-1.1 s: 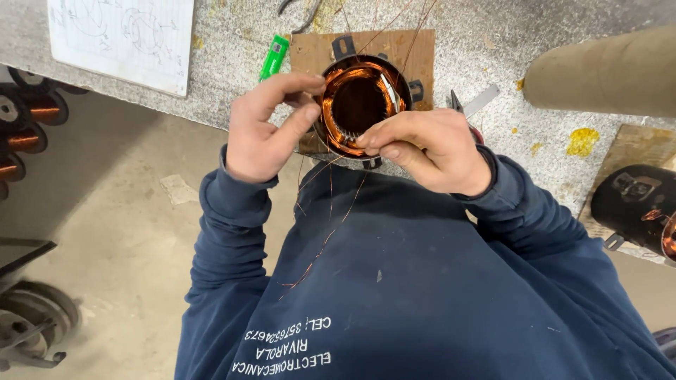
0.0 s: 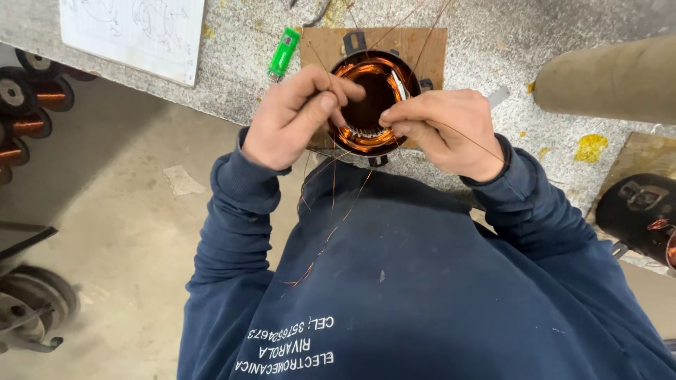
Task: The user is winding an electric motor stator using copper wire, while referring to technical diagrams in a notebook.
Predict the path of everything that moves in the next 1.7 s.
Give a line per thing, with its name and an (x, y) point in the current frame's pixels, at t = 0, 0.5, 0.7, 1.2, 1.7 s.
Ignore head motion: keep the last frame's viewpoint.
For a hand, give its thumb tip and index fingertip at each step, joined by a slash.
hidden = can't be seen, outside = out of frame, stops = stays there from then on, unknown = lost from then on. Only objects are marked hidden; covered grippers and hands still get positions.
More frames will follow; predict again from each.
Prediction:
thin copper wire lead: (407, 119) (366, 129) (364, 127) (331, 114) (343, 139)
left hand: (329, 99)/(337, 103) (337, 131)/(347, 134) (354, 137)/(368, 122) (332, 138)/(343, 133) (348, 150)/(362, 146)
right hand: (396, 120)/(392, 114) (386, 136)/(378, 125) (375, 142)/(368, 126) (333, 127)/(333, 104) (367, 152)/(324, 139)

